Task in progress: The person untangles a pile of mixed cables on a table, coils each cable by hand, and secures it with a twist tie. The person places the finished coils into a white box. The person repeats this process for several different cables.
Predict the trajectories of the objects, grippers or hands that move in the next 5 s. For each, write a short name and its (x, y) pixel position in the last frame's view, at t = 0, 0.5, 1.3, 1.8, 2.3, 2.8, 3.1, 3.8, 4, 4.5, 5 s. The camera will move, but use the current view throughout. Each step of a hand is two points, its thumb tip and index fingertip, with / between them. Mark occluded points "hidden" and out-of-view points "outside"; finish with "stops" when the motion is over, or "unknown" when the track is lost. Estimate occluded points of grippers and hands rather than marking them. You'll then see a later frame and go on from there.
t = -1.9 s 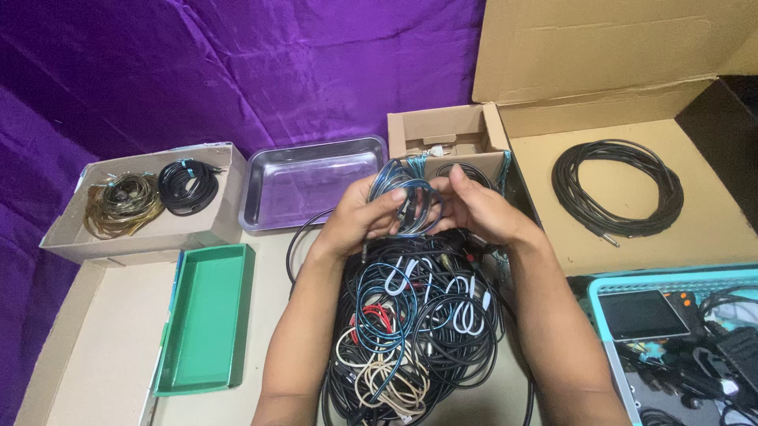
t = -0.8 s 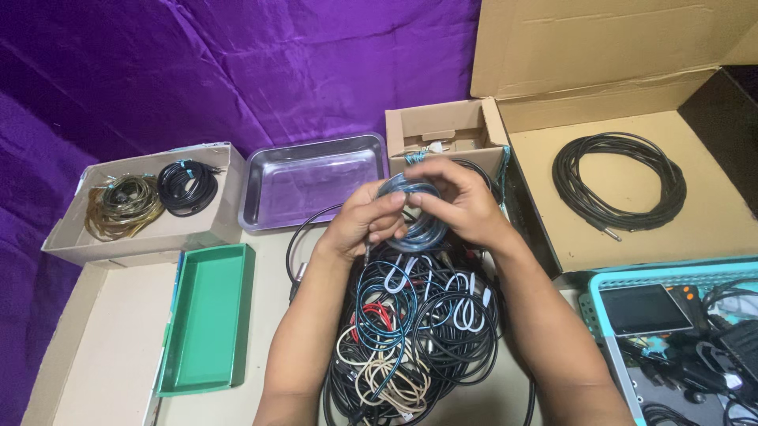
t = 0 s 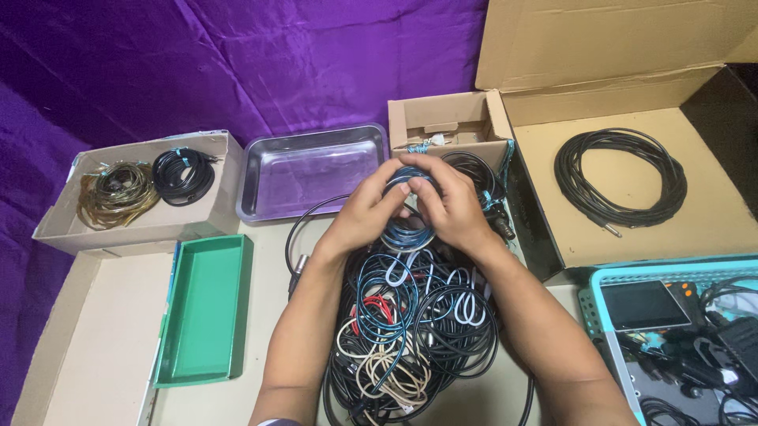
blue and silver coiled audio cable: (410, 211) (418, 215) (420, 214) (418, 218) (407, 222) (405, 220) (403, 223) (392, 203) (386, 197) (383, 198) (385, 205)
left hand: (406, 187)/(414, 165) (399, 193)/(415, 177) (395, 186)/(418, 184) (413, 220)/(420, 223) (402, 203)/(416, 180) (400, 201)/(417, 165) (400, 200)/(417, 174) (395, 171)/(390, 167) (385, 166)/(381, 161) (382, 164)/(376, 163) (385, 172)/(379, 169)
right hand: (415, 182)/(407, 160) (425, 181)/(413, 167) (434, 178)/(418, 159) (422, 186)/(411, 169) (409, 194)/(402, 173) (408, 194)/(405, 178) (408, 198)/(403, 181) (442, 172)/(436, 160) (494, 144)/(493, 142) (526, 144)/(529, 144) (520, 159)/(523, 154)

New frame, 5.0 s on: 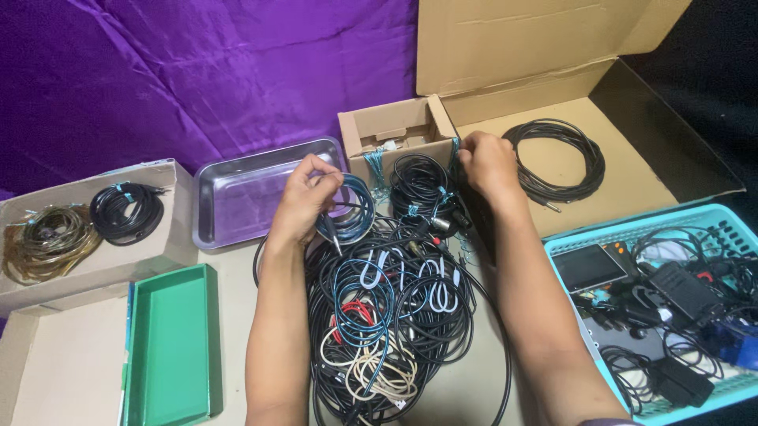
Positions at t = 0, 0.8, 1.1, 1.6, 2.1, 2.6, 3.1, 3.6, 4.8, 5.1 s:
blue and silver coiled audio cable: (345, 209) (336, 207) (336, 208) (340, 209) (343, 207) (360, 213) (363, 214) (355, 213) (355, 208) (373, 221)
light blue twist tie: hidden (378, 152) (381, 149) (401, 121) (410, 85) (360, 111) (372, 157) (357, 178) (354, 172) (377, 182)
left hand: (340, 178)/(334, 175) (332, 168)/(325, 174) (333, 168)/(327, 175) (337, 169)/(332, 176) (338, 167)/(341, 171) (362, 185)/(361, 176) (363, 198)/(360, 174) (352, 187)/(356, 173) (351, 184)/(353, 166) (369, 200)/(369, 181)
right hand: (461, 151)/(464, 147) (382, 155)/(382, 149) (394, 148)/(394, 142) (407, 109)/(410, 108) (419, 71)/(424, 66) (367, 98)/(370, 95) (383, 127)/(386, 122) (378, 168)/(372, 159) (376, 175)/(375, 169) (388, 154)/(386, 156)

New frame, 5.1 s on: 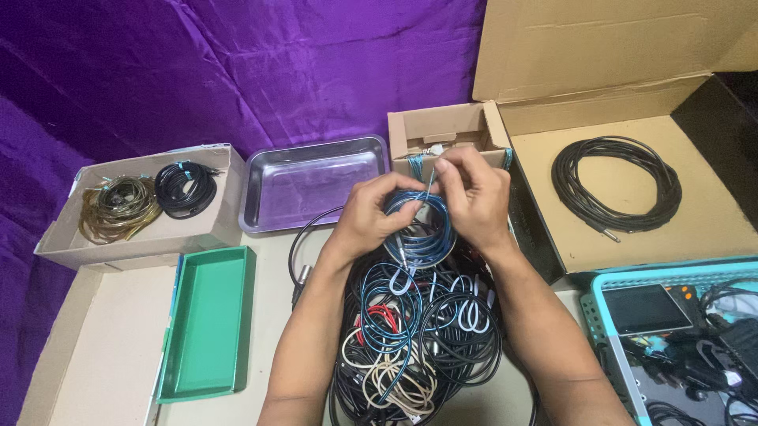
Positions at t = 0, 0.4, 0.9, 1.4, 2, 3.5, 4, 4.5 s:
blue and silver coiled audio cable: (418, 228) (425, 237) (392, 200) (390, 201) (417, 225) (402, 188) (407, 201) (413, 216)
light blue twist tie: (428, 189) (430, 209) (389, 168) (391, 186) (417, 188) (405, 175) (411, 180) (412, 185)
left hand: (417, 207)/(419, 188) (428, 222)/(432, 198) (388, 175)/(387, 162) (384, 174)/(383, 162) (411, 204)/(414, 185) (400, 192)/(399, 168) (408, 200)/(408, 166) (409, 195)/(412, 163)
right hand: (443, 163)/(440, 165) (422, 179)/(420, 188) (419, 199)/(416, 189) (399, 203)/(401, 194) (427, 164)/(423, 161) (407, 191)/(413, 182) (421, 192)/(426, 184) (418, 183)/(420, 177)

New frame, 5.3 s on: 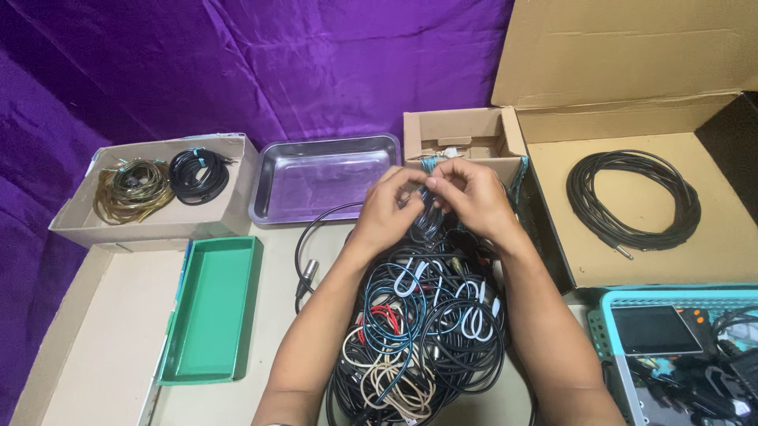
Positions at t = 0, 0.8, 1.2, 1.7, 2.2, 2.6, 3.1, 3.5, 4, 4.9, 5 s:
blue and silver coiled audio cable: (428, 215) (418, 221) (425, 211) (430, 212) (436, 202) (434, 210) (438, 210) (437, 205) (425, 209) (425, 219) (426, 219)
light blue twist tie: (426, 186) (422, 193) (429, 186) (425, 183) (432, 183) (429, 185) (441, 186) (444, 171) (424, 181) (423, 190) (423, 189)
left hand: (419, 194)/(426, 177) (415, 187)/(419, 186) (424, 190)/(426, 186) (420, 178)/(423, 184) (409, 175)/(414, 180) (426, 191)/(425, 177) (440, 203)/(441, 197) (429, 191)/(430, 187) (413, 180)/(416, 183) (420, 193)/(418, 187) (418, 193)/(416, 188)
right hand: (430, 181)/(432, 182) (434, 198)/(431, 192) (437, 182)/(438, 173) (434, 183)/(433, 173) (446, 176)/(434, 173) (438, 187)/(441, 182) (449, 178)/(443, 171) (464, 163)/(453, 159) (434, 194)/(434, 185) (430, 188)/(432, 174) (426, 184)/(433, 176)

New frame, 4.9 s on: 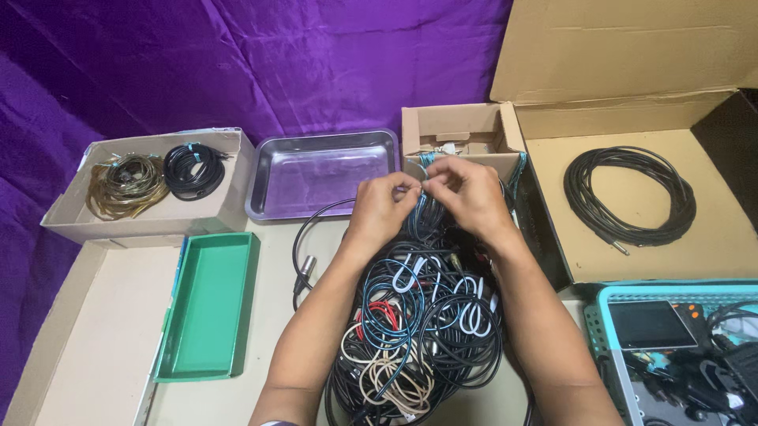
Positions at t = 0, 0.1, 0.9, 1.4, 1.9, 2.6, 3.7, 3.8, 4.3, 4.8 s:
blue and silver coiled audio cable: (424, 215) (425, 215) (424, 212) (425, 213) (427, 207) (422, 188) (368, 199) (355, 207) (210, 170) (185, 174)
light blue twist tie: (422, 186) (422, 185) (421, 185) (421, 187) (425, 185) (433, 161) (359, 163) (343, 172) (176, 156) (161, 160)
left hand: (418, 189)/(417, 183) (416, 189)/(414, 184) (415, 188)/(414, 183) (418, 189)/(416, 184) (413, 198)/(409, 194) (392, 170)/(388, 145) (352, 192)/(346, 167) (342, 202)/(336, 177) (217, 191)/(197, 159) (195, 188)/(182, 177)
right hand: (429, 184)/(430, 170) (425, 180)/(431, 172) (427, 187)/(424, 190) (425, 185)/(424, 186) (434, 170)/(442, 173) (449, 180)/(446, 156) (392, 204)/(387, 183) (381, 206)/(377, 183) (249, 162)/(240, 144) (212, 161)/(200, 144)

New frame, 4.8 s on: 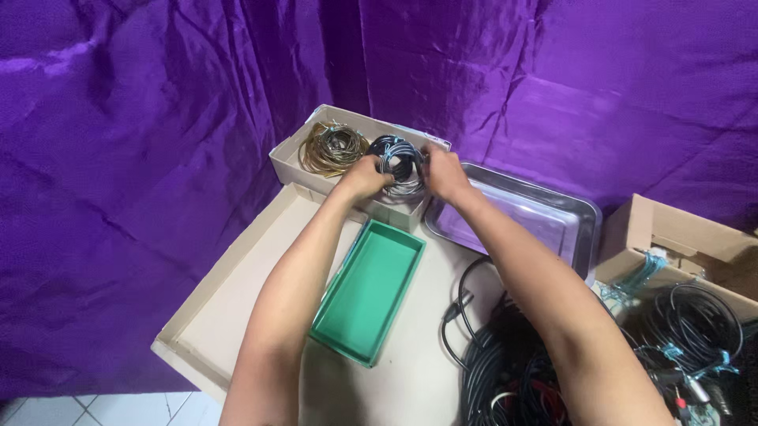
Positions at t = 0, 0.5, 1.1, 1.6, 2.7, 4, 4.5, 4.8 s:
blue and silver coiled audio cable: (402, 169) (399, 188) (399, 188) (396, 187) (497, 239) stops
light blue twist tie: (390, 150) (388, 173) (393, 176) (396, 174) (508, 237) stops
thin blue cable: (569, 398) (569, 398) (569, 398) (569, 398) (569, 398) (756, 345) (746, 309) outside
left hand: (392, 180)/(383, 164) (389, 197)/(381, 181) (384, 200)/(376, 188) (383, 199)/(373, 186) (554, 283)/(545, 268) (703, 315)/(704, 328) (686, 265)/(693, 272) (719, 280)/(720, 284)
right hand: (422, 164)/(419, 145) (412, 178)/(417, 173) (424, 172)/(420, 166) (413, 180)/(417, 179) (598, 257)/(588, 240) outside outside outside

